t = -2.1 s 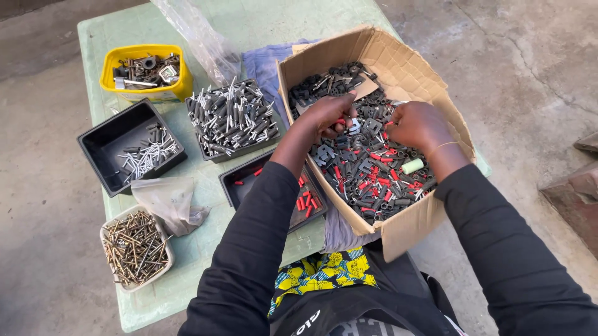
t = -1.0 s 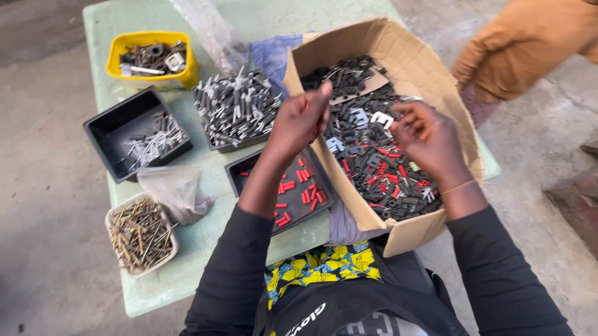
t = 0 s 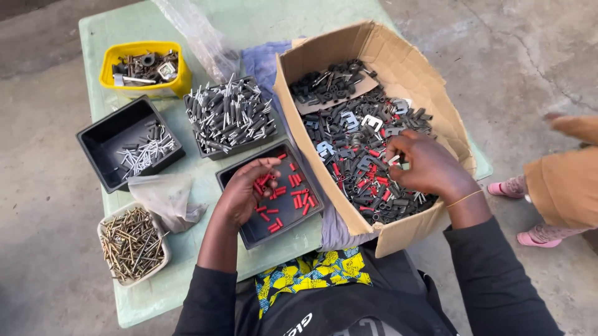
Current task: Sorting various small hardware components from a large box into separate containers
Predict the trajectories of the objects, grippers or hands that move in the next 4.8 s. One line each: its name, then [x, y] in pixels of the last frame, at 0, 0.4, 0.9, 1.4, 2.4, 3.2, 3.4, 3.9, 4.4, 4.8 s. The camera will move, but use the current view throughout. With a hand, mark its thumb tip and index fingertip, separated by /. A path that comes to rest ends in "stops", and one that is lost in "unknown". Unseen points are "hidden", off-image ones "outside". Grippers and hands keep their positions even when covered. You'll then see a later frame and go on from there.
handful of red plastic sleeves: hidden hidden hidden hidden hidden hidden [423, 137] [418, 140] [414, 143] [410, 146]
left hand: [271, 166]/[278, 159] [270, 186]/[279, 173] [274, 190]/[281, 183] [293, 170]/[296, 162] [373, 156]/[374, 154] [369, 154]/[374, 147] [371, 156]/[372, 149] [359, 143]/[357, 138] [368, 148]/[373, 143] [373, 155]/[374, 150]
right hand: [390, 171]/[393, 159] [403, 160]/[394, 150] [415, 159]/[409, 151] [410, 182]/[410, 177] [397, 147]/[400, 142] [385, 148]/[386, 144] [407, 141]/[403, 137] [380, 141]/[384, 139] [380, 142]/[380, 139] [409, 130]/[400, 130]

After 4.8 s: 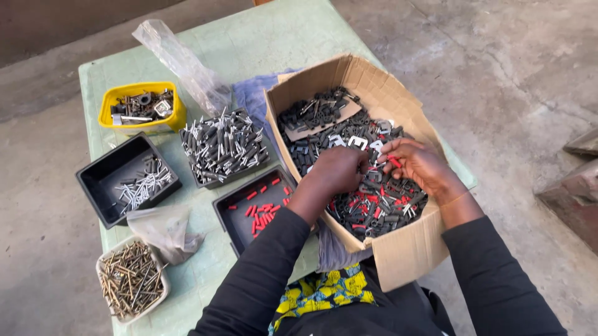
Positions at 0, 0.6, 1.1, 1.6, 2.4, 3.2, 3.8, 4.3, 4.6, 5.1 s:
handful of red plastic sleeves: [394, 162] [381, 162] [396, 157] [399, 132] [374, 135] [385, 146] [343, 161] [343, 155] [343, 152] [342, 146]
left hand: [360, 173]/[361, 168] [354, 173]/[361, 169] [364, 156]/[372, 150] [339, 126]/[347, 124] [351, 137]/[352, 137] [361, 153]/[362, 152] [342, 121]/[358, 146] [331, 115]/[339, 134] [330, 125]/[341, 131] [337, 129]/[349, 136]
right hand: [391, 148]/[383, 148] [370, 171]/[373, 168] [378, 170]/[378, 162] [383, 136]/[379, 130] [374, 147]/[365, 127] [371, 155]/[371, 142] [358, 125]/[352, 120] [368, 152]/[364, 147] [365, 152]/[362, 146] [374, 141]/[371, 132]

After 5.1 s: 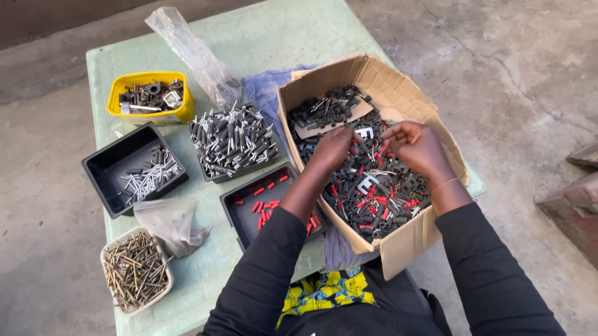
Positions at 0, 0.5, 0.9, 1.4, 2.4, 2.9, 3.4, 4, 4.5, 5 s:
handful of red plastic sleeves: [354, 148] [358, 147] [356, 145] [353, 142] [345, 139] [341, 137] [340, 138] [350, 149] [358, 159] [352, 148]
red plastic sleeve: hidden hidden hidden hidden hidden hidden hidden [352, 171] [359, 159] [352, 148]
left hand: [350, 131]/[361, 139] [372, 151]/[369, 150] [362, 140]/[361, 151] [358, 126]/[365, 141] [343, 121]/[352, 137] [335, 114]/[346, 129] [336, 115]/[350, 128] [346, 120]/[354, 133] [365, 135]/[366, 156] [352, 122]/[359, 143]
right hand: [386, 145]/[383, 136] [374, 145]/[374, 136] [381, 153]/[379, 147] [376, 161]/[380, 156] [349, 164]/[349, 155] [335, 208]/[337, 192] [340, 210]/[342, 198] [358, 169]/[358, 165] [360, 155]/[365, 147] [359, 170]/[357, 160]

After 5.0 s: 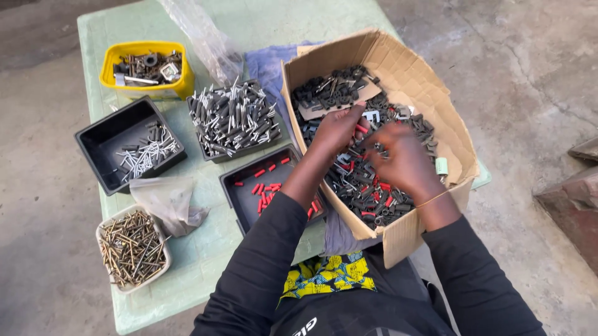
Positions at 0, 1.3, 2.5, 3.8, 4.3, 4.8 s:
left hand: [363, 102]/[368, 124] [353, 95]/[357, 118] [369, 109]/[370, 132] [367, 110]/[372, 123] [375, 112]/[371, 127] [371, 100]/[365, 125]
right hand: [367, 153]/[366, 142] [349, 169]/[350, 162] [372, 127]/[372, 122] [382, 118]/[374, 129] stops

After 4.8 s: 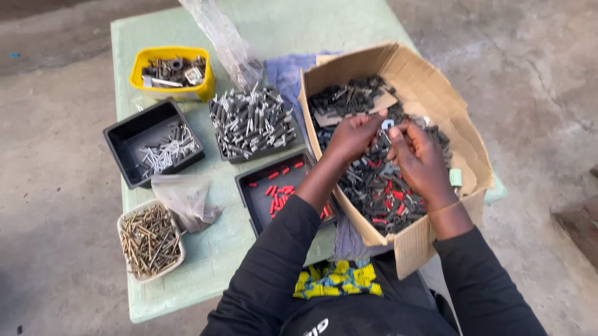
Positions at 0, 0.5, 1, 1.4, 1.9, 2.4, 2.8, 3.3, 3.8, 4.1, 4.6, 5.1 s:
handful of red plastic sleeves: [368, 135] [361, 132] [290, 196] [279, 200] stops
left hand: [384, 114]/[377, 138] [370, 96]/[367, 122] [306, 196]/[303, 194] [318, 147]/[323, 146] [377, 146]/[382, 146] [363, 158]/[364, 154] [363, 158]/[361, 154] [360, 155]/[360, 154] [363, 162]/[363, 158] [363, 166]/[364, 161] [363, 170]/[364, 164] [363, 169]/[362, 166]
right hand: [395, 134]/[387, 137] [389, 150]/[386, 143] [378, 163]/[368, 156] [363, 172]/[362, 165] [414, 134]/[411, 124] [393, 152]/[380, 152] [396, 153]/[381, 152] [398, 153]/[382, 150] [394, 160]/[386, 162] [383, 169]/[382, 166] stops

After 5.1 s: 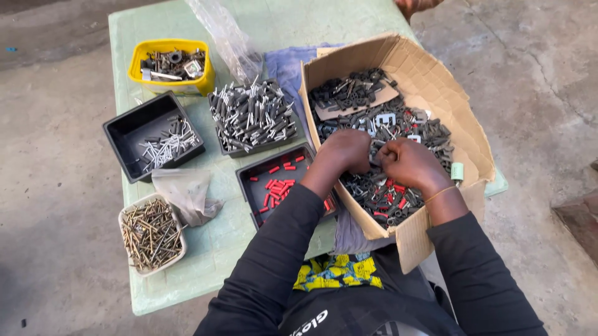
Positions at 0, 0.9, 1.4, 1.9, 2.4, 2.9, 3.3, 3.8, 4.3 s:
handful of red plastic sleeves: hidden hidden hidden [394, 157] [392, 148] [381, 143] [343, 160] [289, 185] [276, 193]
left hand: [363, 162]/[361, 159] [371, 157]/[373, 156] [374, 158]/[374, 158] [374, 161]/[373, 165] [381, 145]/[376, 152] [382, 108]/[383, 138] [383, 103]/[376, 130] [281, 147]/[300, 176] [239, 180]/[247, 178]
right hand: [381, 162]/[380, 163] [386, 166]/[387, 167] [382, 172]/[383, 169] [385, 168]/[380, 162] [392, 155]/[382, 146] [399, 140]/[388, 123] [396, 137]/[395, 130] [380, 164]/[372, 158] [380, 156]/[375, 153]

